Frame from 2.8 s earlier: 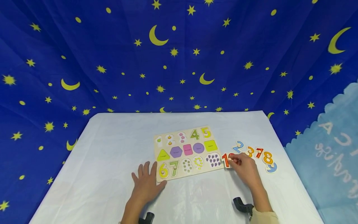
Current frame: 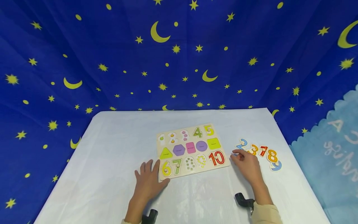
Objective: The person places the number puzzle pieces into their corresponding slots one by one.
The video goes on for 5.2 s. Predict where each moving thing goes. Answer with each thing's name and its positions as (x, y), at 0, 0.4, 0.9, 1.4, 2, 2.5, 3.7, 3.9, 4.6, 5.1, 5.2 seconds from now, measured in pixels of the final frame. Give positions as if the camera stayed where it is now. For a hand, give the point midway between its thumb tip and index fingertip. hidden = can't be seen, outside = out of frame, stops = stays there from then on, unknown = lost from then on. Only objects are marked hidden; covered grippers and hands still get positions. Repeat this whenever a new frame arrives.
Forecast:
blue number 2 puzzle piece: (242, 144) (242, 144) (242, 144) (242, 145) (242, 145) (241, 144) (228, 144) (226, 143) (220, 143) (214, 143) (213, 143)
right hand: (231, 155) (240, 152) (244, 143) (243, 144) (242, 144) (242, 144) (228, 143) (227, 143) (221, 143) (215, 143) (214, 143)

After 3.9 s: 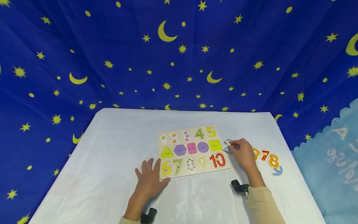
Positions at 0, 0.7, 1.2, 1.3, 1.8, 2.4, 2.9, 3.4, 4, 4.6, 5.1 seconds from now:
blue number 2 puzzle piece: (228, 146) (222, 145) (216, 145) (215, 145) (210, 145) (203, 144) (199, 144) (194, 143) (189, 142) (184, 139) (180, 138)
right hand: (229, 145) (222, 144) (217, 144) (215, 144) (210, 144) (203, 143) (198, 143) (194, 142) (189, 142) (183, 140) (179, 138)

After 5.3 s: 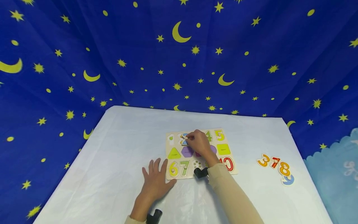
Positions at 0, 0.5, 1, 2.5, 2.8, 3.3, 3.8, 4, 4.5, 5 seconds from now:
right hand: (185, 139) (181, 139) (181, 139) (197, 142) (201, 144) (207, 145) (213, 147) (216, 148) (222, 148) (229, 149)

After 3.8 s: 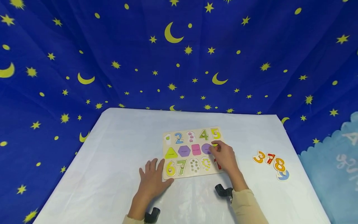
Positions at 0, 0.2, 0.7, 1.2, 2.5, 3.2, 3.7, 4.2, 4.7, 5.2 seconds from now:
orange number 3 puzzle piece: (260, 157) (260, 157) (260, 157) (260, 157) (260, 157) (260, 157) (259, 156) (255, 155) (246, 151) (242, 150)
right hand: (209, 145) (212, 146) (217, 147) (224, 147) (244, 152) (260, 155) (261, 157) (257, 154) (248, 150) (244, 148)

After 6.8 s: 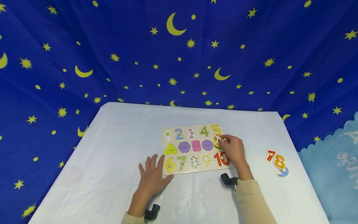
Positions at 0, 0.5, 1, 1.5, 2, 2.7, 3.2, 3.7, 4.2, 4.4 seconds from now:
orange number 3 puzzle piece: (218, 141) (213, 140) (208, 139) (201, 137) (195, 135) (191, 134) stops
right hand: (218, 139) (213, 137) (208, 137) (201, 136) (195, 133) (191, 132) (190, 132) (191, 133) (198, 137) (201, 139)

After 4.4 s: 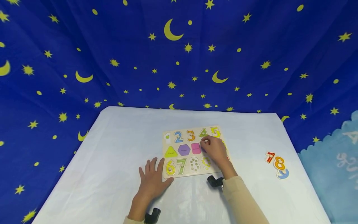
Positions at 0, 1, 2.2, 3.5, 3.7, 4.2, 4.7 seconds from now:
right hand: (200, 141) (215, 148) (238, 152) (270, 156) (271, 157) (271, 156) (266, 153)

